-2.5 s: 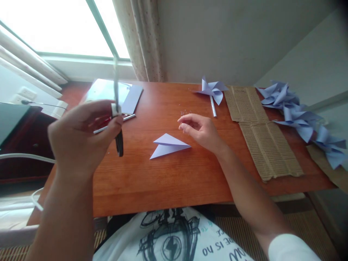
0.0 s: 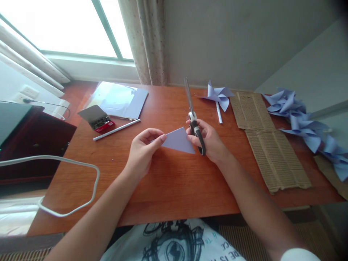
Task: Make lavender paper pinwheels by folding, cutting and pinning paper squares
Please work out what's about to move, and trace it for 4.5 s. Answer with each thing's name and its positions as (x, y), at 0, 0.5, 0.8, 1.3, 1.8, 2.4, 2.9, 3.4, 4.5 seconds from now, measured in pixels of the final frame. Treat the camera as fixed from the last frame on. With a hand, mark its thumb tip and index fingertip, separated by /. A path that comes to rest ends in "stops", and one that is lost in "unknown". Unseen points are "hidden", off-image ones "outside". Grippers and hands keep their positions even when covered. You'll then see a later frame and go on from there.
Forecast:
black and white scissors: (192, 117) (199, 113) (212, 107) (197, 114) (191, 119) (183, 123) (177, 124) (185, 123) (182, 128)
creased lavender paper square: (180, 141) (176, 136) (181, 135) (175, 136) (170, 131) (176, 136) (174, 134) (160, 127) (157, 125)
left hand: (168, 137)/(163, 135) (182, 136)/(180, 136) (188, 136)/(186, 136) (182, 136)/(180, 138) (174, 131)/(173, 133) (182, 136)/(182, 126) (178, 134)/(178, 131) (164, 127)/(162, 130) (161, 124)/(159, 130)
right hand: (186, 138)/(187, 124) (190, 134)/(191, 123) (197, 126)/(201, 117) (188, 130)/(194, 120) (193, 130)/(194, 120) (191, 134)/(190, 118) (184, 138)/(182, 125) (191, 137)/(182, 134) (186, 143)/(180, 139)

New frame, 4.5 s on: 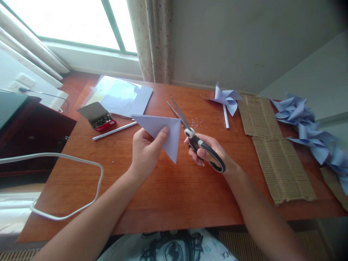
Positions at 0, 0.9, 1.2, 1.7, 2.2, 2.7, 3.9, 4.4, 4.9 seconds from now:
black and white scissors: (190, 133) (190, 135) (190, 134) (192, 132) (193, 133) (193, 132) (198, 126) (199, 124) (183, 136)
creased lavender paper square: (164, 128) (165, 129) (165, 129) (166, 129) (166, 128) (166, 128) (167, 128) (152, 122) (137, 114)
left hand: (169, 128)/(166, 134) (169, 130)/(167, 135) (168, 130)/(167, 135) (171, 129)/(169, 136) (171, 129)/(168, 137) (171, 129)/(168, 137) (171, 129)/(170, 134) (156, 118)/(153, 119) (142, 111)/(137, 110)
right hand: (196, 151)/(187, 145) (192, 152)/(187, 144) (191, 153)/(188, 143) (190, 152)/(193, 137) (191, 151)/(195, 136) (190, 150)/(193, 137) (193, 144)/(195, 134) (199, 142)/(201, 128) (195, 150)/(191, 136)

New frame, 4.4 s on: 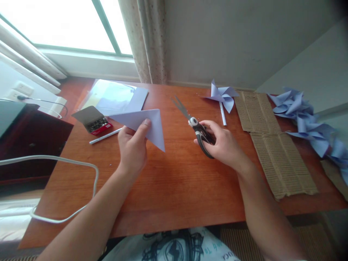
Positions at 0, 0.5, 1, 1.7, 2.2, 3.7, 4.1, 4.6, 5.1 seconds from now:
black and white scissors: (194, 123) (179, 136) (179, 135) (181, 135) (187, 165) stops
creased lavender paper square: (146, 123) (130, 116) (133, 116) (162, 129) (177, 139) (190, 136) (187, 138) (189, 135) (194, 133)
left hand: (149, 120)/(147, 120) (135, 113)/(130, 112) (138, 114)/(135, 113) (167, 127)/(166, 129) (183, 140)/(180, 141) (172, 134)/(177, 126) (169, 131)/(175, 126) (188, 146)/(184, 135) (187, 145)/(184, 128)
right hand: (195, 141)/(196, 126) (192, 149)/(187, 135) (190, 148)/(186, 136) (190, 154)/(187, 142) (180, 151)/(185, 124) (205, 132)/(192, 119) (206, 132)/(212, 109) (193, 140)/(186, 135) (193, 140)/(187, 138)

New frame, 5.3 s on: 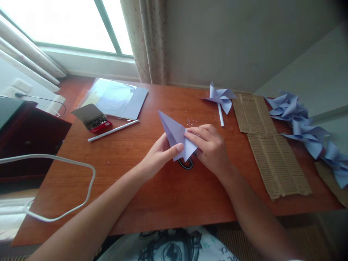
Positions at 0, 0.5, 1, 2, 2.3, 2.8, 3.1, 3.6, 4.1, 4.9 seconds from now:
black and white scissors: (185, 164) (185, 164) (185, 164) (185, 164) (185, 164) (185, 164) (185, 164) (185, 164) (185, 164) (181, 147)
creased lavender paper square: (179, 138) (188, 131) (180, 137) (186, 136) (185, 134) (190, 133) (191, 131) (189, 125) (182, 127) (162, 114)
left hand: (185, 144)/(186, 132) (177, 135)/(182, 129) (178, 138)/(185, 134) (181, 141)/(183, 141) (179, 139)/(178, 140) (176, 135)/(176, 140) (168, 126)/(167, 137) (162, 126)/(172, 131) (179, 138)/(178, 130) (164, 125)/(161, 119)
right hand: (191, 139)/(183, 135) (192, 140)/(184, 136) (190, 141)/(183, 138) (200, 126)/(195, 129) (202, 126)/(199, 127) (212, 118)/(209, 122) (216, 116)/(213, 123) (218, 115)/(213, 120) (213, 117)/(209, 128) (186, 153)/(183, 139)

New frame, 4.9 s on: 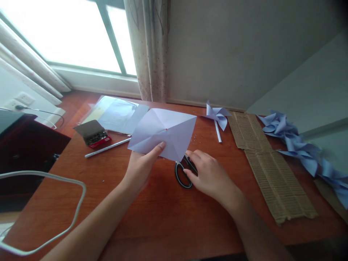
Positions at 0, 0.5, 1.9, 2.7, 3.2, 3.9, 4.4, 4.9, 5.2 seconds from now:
black and white scissors: (182, 165) (188, 151) (199, 135) (206, 132) (209, 132) (212, 132) (212, 132) (210, 131) (207, 132)
creased lavender paper square: (164, 131) (159, 128) (162, 134) (173, 140) stops
left hand: (165, 143)/(163, 136) (159, 140)/(155, 130) (163, 142)/(159, 135) (173, 149)/(170, 139) (174, 150)/(172, 141) (181, 155)/(180, 155) stops
right hand: (186, 170)/(183, 156) (189, 161)/(188, 148) (190, 150)/(194, 142) (194, 148)/(200, 148) stops

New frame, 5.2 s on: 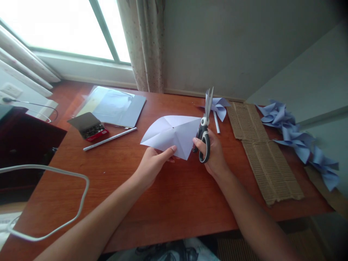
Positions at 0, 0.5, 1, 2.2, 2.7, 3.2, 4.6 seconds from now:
black and white scissors: (205, 123) (201, 126) (183, 145) (175, 149) stops
creased lavender paper square: (172, 133) (165, 128) (138, 115) (140, 119) (142, 121) stops
left hand: (178, 146)/(178, 148) (174, 143)/(173, 146) (152, 131)/(152, 138) (154, 130)/(156, 138) (157, 132)/(159, 141) (159, 133)/(160, 143) (160, 134)/(160, 143)
right hand: (192, 138)/(198, 138) (189, 143)/(193, 136) (180, 164)/(178, 147) (179, 166)/(173, 157) stops

